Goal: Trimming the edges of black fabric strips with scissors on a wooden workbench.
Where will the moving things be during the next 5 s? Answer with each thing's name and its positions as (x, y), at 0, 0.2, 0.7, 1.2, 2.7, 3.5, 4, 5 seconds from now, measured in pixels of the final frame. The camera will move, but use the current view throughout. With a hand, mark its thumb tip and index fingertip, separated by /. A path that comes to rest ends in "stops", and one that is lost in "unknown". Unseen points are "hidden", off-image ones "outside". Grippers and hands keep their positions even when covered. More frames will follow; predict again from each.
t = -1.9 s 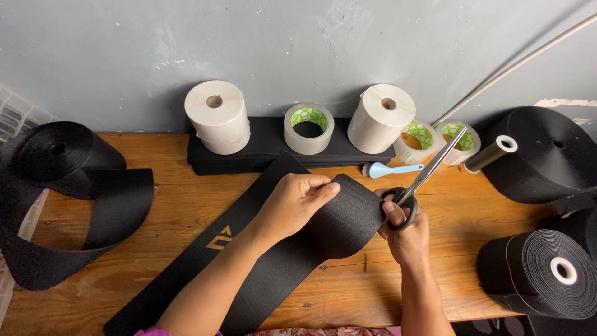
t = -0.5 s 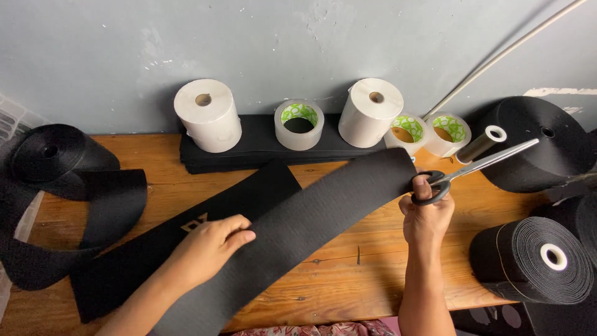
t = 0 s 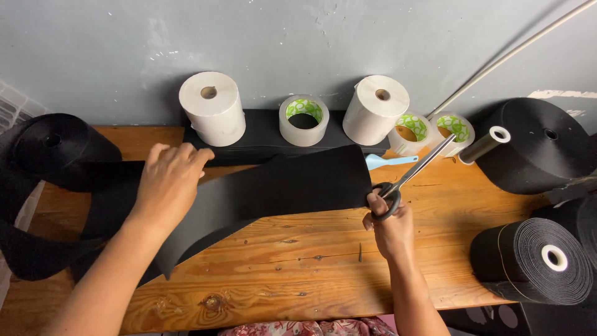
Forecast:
black-handled scissors: (401, 181) (391, 184) (382, 193) (366, 193) (347, 207) (347, 207) (346, 208) (388, 192)
plain black fabric strip: (266, 189) (293, 200) (243, 194) (233, 178) (234, 182) (232, 183) (231, 184) (240, 190)
left hand: (201, 170)/(207, 156) (286, 184)/(287, 156) (335, 158)/(336, 156) (331, 177)/(331, 174) (333, 185)/(329, 187) (332, 186)/(328, 190) (331, 190)/(327, 193) (349, 204)/(342, 206)
right hand: (368, 193)/(370, 196) (358, 198)/(360, 199) (352, 209)/(356, 206) (343, 222)/(344, 216) (350, 244)/(338, 235) (348, 243)/(340, 230) (349, 247)/(353, 237) (362, 222)/(358, 209)

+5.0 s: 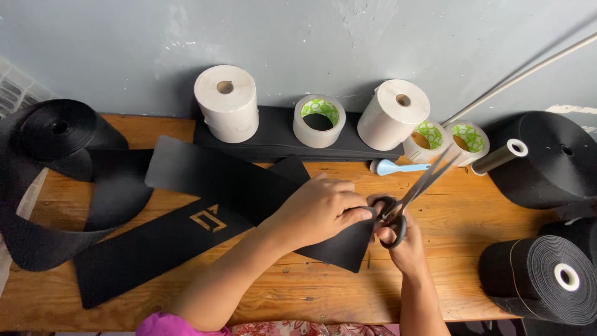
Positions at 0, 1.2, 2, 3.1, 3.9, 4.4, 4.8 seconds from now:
black-handled scissors: (406, 201) (524, 204) (420, 196) (506, 237) (427, 207) (394, 200) (392, 197)
plain black fabric strip: (257, 189) (355, 169) (308, 153) (396, 189) (306, 226) (302, 240) (299, 238)
left hand: (368, 211)/(360, 212) (236, 164)/(236, 142) (229, 120)/(211, 102) (356, 184)/(361, 176) (297, 184)/(296, 162) (357, 190)/(348, 185) (348, 180)/(332, 188)
right hand: (378, 230)/(373, 215) (477, 196)/(483, 198) (407, 213)/(409, 211) (458, 215)/(465, 220) (382, 204)/(391, 211) (353, 209)/(363, 214) (356, 211)/(359, 214)

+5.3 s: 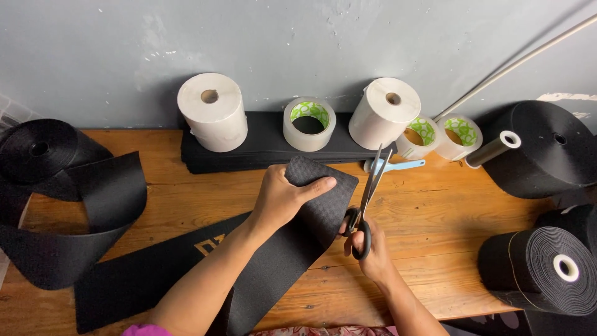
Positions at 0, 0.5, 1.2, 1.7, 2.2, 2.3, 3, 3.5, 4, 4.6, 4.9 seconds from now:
black-handled scissors: (365, 203) (358, 207) (358, 208) (359, 207) (358, 207) (358, 207) (357, 206) (358, 207) (357, 207) (355, 208) (353, 209)
plain black fabric strip: (289, 250) (289, 254) (288, 257) (287, 258) (286, 258) (286, 258) (285, 258) (284, 259) (284, 257) (279, 255) (276, 256)
left hand: (334, 180)/(299, 194) (334, 182)/(308, 199) (337, 185)/(312, 200) (337, 184)/(305, 203) (336, 184)/(303, 202) (335, 184)/(308, 203) (335, 183)/(308, 202) (335, 184)/(309, 201) (334, 182)/(301, 199) (327, 184)/(297, 194) (326, 196)/(298, 199)
right hand: (360, 237)/(341, 233) (352, 241)/(342, 241) (353, 240)/(347, 244) (354, 241)/(349, 245) (352, 240)/(352, 244) (351, 240)/(350, 243) (350, 239)/(348, 240) (353, 242)/(346, 240) (352, 242)/(346, 237) (348, 244)/(350, 242) (341, 238)/(352, 244)

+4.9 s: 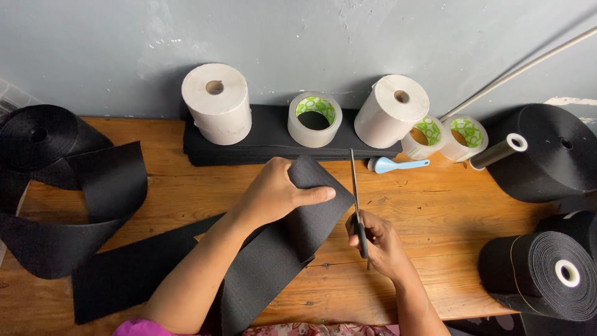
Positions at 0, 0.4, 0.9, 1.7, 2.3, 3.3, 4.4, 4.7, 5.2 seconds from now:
black-handled scissors: (357, 207) (380, 203) (394, 210) (432, 206) (388, 194) (365, 201) (343, 212) stops
plain black fabric strip: (280, 252) (277, 259) (282, 253) (284, 191) (272, 183) (254, 198) (244, 210) stops
left hand: (332, 193)/(304, 196) (346, 236)/(312, 228) (340, 190)/(344, 192) (239, 170)/(247, 161) (324, 239)/(329, 242) (328, 235)/(326, 228) (326, 230)/(312, 217) (326, 229)/(312, 212) (327, 229)/(313, 217)
right hand: (345, 236)/(356, 242) (346, 228)/(345, 219) (353, 220)/(360, 223) (387, 206)/(394, 209) (358, 210)/(369, 226) (340, 229)/(352, 235) (345, 247)/(337, 244) stops

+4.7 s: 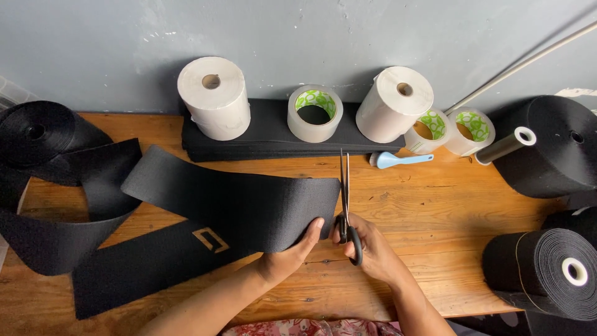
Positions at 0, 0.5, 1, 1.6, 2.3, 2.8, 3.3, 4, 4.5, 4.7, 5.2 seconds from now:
black-handled scissors: (346, 210) (345, 210) (348, 209) (351, 212) (356, 210) (345, 210) (343, 210) (344, 210) (345, 208) (347, 208) (359, 203)
left hand: (325, 227)/(311, 210) (327, 227)/(313, 215) (327, 229)/(312, 215) (326, 229)/(312, 214) (327, 230)/(315, 215) (326, 230)/(313, 218) (326, 228)/(312, 208) (326, 229)/(314, 209) (330, 232)/(315, 226) (326, 230)/(310, 211) (328, 234)/(315, 219)
right hand: (347, 248)/(339, 243) (347, 249)/(339, 243) (349, 246)/(343, 243) (355, 248)/(356, 244) (359, 247)/(357, 243) (347, 248)/(338, 244) (344, 248)/(330, 245) (342, 249)/(330, 237) (342, 248)/(332, 240) (343, 246)/(344, 243) (347, 239)/(354, 236)

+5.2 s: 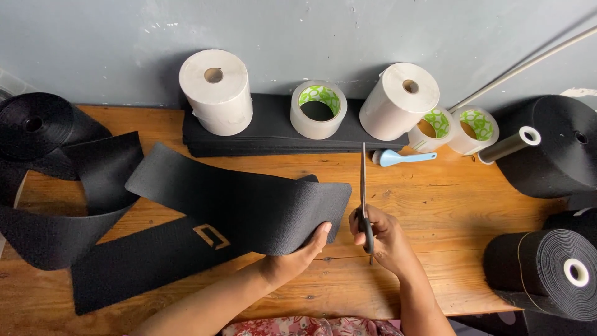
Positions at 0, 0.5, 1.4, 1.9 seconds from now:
left hand: (332, 231)/(319, 216) (338, 236)/(324, 224) (338, 245)/(332, 241) (346, 243)/(336, 250)
right hand: (351, 237)/(358, 234) (350, 235)/(362, 238) (358, 224)/(373, 231) (373, 213)/(386, 209)

